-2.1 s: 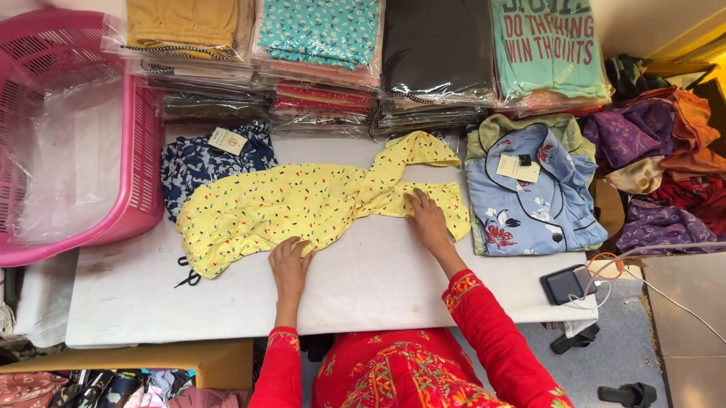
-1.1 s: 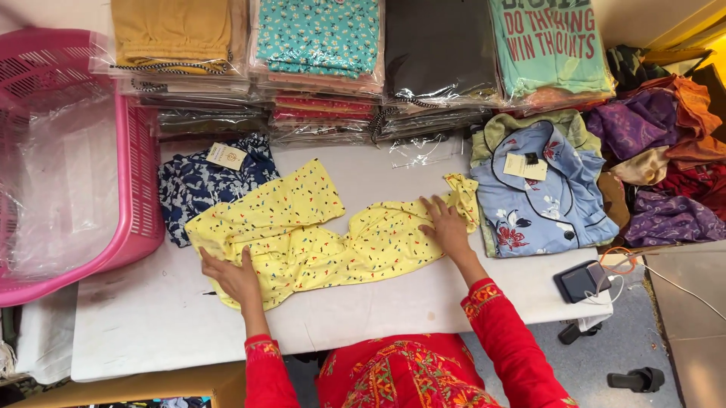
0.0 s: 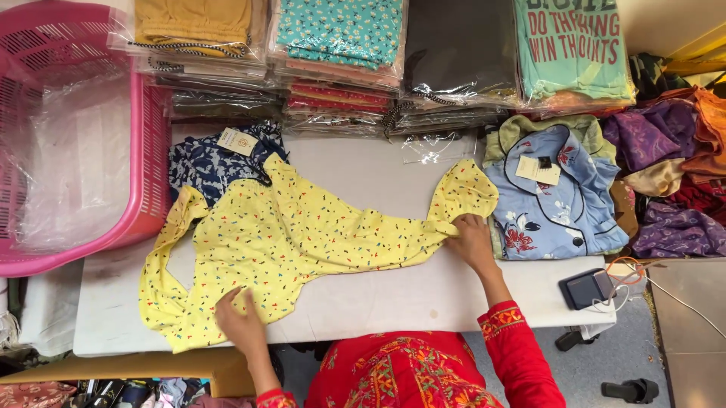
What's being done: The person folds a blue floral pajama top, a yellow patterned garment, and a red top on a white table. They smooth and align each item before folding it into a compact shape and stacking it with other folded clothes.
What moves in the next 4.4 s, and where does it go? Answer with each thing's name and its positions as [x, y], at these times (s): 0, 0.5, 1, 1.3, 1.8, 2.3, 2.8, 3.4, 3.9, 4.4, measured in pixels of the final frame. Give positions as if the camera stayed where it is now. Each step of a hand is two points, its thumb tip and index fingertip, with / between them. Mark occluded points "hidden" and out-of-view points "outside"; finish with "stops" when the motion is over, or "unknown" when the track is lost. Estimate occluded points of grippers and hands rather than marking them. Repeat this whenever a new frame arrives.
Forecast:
yellow patterned pajama pants: [301, 232] [312, 231] [315, 234] [318, 144] [293, 178] [378, 211] [384, 203] [377, 196] [366, 212] [312, 203]
left hand: [248, 295]/[236, 292] [294, 200]/[304, 179] [300, 178]/[309, 173] [281, 168]/[258, 152] [271, 287]/[262, 285] [366, 269]/[366, 262] [338, 231]/[312, 222] [292, 229]/[292, 229] [253, 224]/[252, 222] [222, 290]/[207, 294]
right hand: [447, 242]/[453, 223] [475, 229]/[475, 216] [466, 239]/[464, 223] [449, 190]/[465, 162] [371, 276]/[366, 271] [460, 247]/[475, 236] [400, 297]/[407, 267] [487, 246]/[480, 239] [551, 221]/[543, 211] [496, 240]/[499, 232]

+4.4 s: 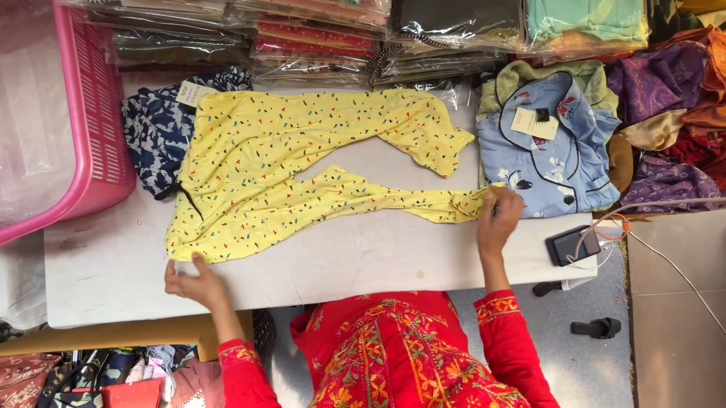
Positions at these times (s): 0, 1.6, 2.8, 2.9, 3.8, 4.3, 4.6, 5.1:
yellow patterned pajama pants: [289, 159] [288, 160] [317, 151] [318, 155] [302, 182] [295, 179] [293, 186] [314, 175]
left hand: [196, 254]/[179, 258] outside [169, 246]/[153, 255] [168, 245]/[152, 258] [146, 249]/[138, 251] [226, 181]/[222, 165] [227, 165]/[219, 160] [243, 200]/[226, 199]
right hand: [488, 196]/[490, 188] [427, 206]/[434, 187] [532, 186]/[527, 173] [526, 189]/[521, 176] [490, 249]/[490, 238] [468, 202]/[489, 180] [484, 196]/[491, 196] [470, 202]/[494, 192]

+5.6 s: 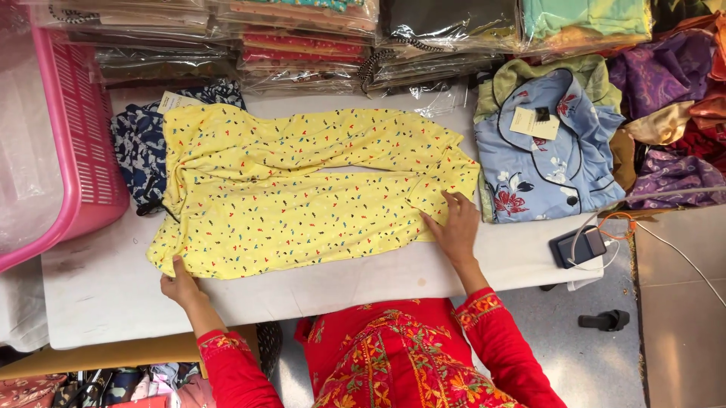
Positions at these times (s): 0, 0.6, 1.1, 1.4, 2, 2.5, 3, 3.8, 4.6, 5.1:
yellow patterned pajama pants: [312, 190] [319, 191] [312, 188] [311, 185] [307, 178] [320, 208] [319, 211] [309, 221] [307, 221] [314, 225]
left hand: [174, 255]/[173, 258] [170, 264]/[143, 270] [265, 222]/[248, 200] [207, 153]/[202, 138] [147, 139]/[144, 134] [179, 265]/[164, 255] [172, 233]/[159, 228] [368, 235]/[362, 208] [369, 251]/[370, 243] [178, 271]/[154, 288]
right hand: [423, 214]/[446, 192] [499, 228]/[533, 227] [440, 200]/[452, 174] [442, 139]/[450, 122] [464, 137]/[468, 124] [473, 208]/[474, 179] [467, 167]/[472, 155] [507, 199]/[548, 201] [472, 209]/[480, 199] [477, 217]/[514, 213]

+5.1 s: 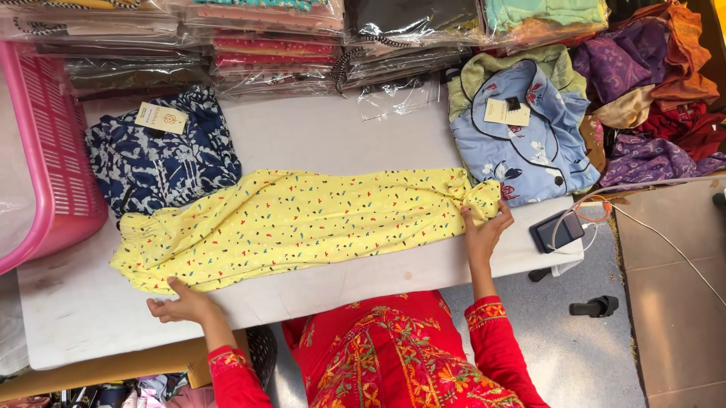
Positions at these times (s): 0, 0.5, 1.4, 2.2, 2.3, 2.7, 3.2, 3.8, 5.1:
yellow patterned pajama pants: [304, 224] [299, 228] [298, 227] [298, 226] [297, 226] [295, 227] [294, 230] [294, 229] [321, 223]
left hand: [169, 279]/[144, 297] [152, 284]/[119, 300] [471, 189]/[473, 170] [449, 181]/[449, 177] [450, 189]/[443, 182] [470, 202]/[466, 158] [473, 219]/[467, 215] [436, 170]/[418, 166] [159, 229]/[157, 217]
right hand: [465, 208]/[501, 202] [480, 216]/[508, 214] [461, 233]/[478, 210] [463, 237]/[472, 207] [472, 232]/[482, 202] [490, 227]/[501, 217] [477, 228]/[488, 218] [468, 220]/[481, 208] [502, 181]/[506, 179]

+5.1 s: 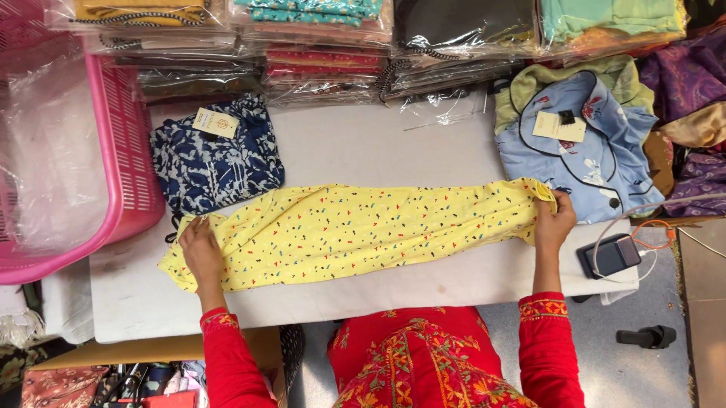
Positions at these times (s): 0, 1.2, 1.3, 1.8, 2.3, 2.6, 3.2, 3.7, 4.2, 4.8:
yellow patterned pajama pants: [352, 230] [352, 221] [351, 222] [341, 228] [336, 238] [326, 242] [318, 243] [321, 238] stops
left hand: [202, 229]/[201, 218] [184, 282]/[177, 276] [170, 283]/[169, 279] [167, 271]/[143, 279] [175, 271]/[159, 286] [356, 222]/[358, 217] [477, 194]/[480, 193] [500, 184]/[506, 183] [507, 191]/[485, 165] [514, 178]/[543, 167]
right hand: [543, 195]/[546, 193] [570, 196]/[568, 192] [579, 195]/[572, 196] [556, 199]/[571, 191] [546, 207]/[555, 191] [543, 211]/[555, 194] [492, 212]/[502, 189] [512, 212]/[518, 196] [543, 216]/[540, 200] [538, 222]/[535, 209]

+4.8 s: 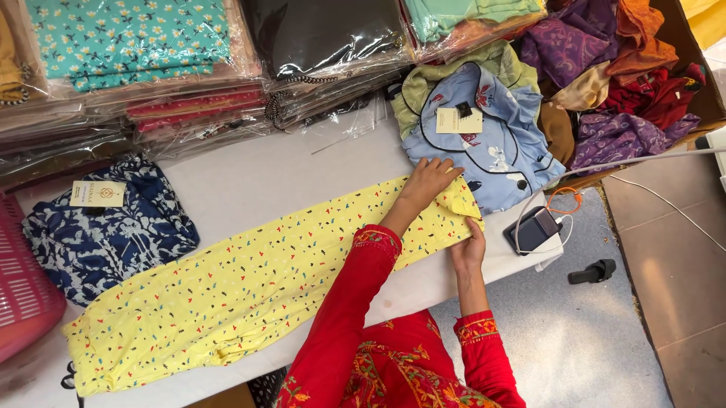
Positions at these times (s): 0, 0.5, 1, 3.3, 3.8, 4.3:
yellow patterned pajama pants: [261, 283] [261, 287] [244, 291] [247, 287] [243, 292] [278, 275]
left hand: [437, 182]/[461, 167] [450, 170]/[455, 165] [361, 215]/[339, 203] [516, 399]/[523, 398] [381, 206]/[384, 179] [410, 173]/[412, 162]
right hand: [470, 219]/[465, 206] [471, 224]/[469, 214] [388, 269]/[378, 243] [397, 239]/[402, 216] [409, 246]/[418, 243] [449, 213]/[458, 218]

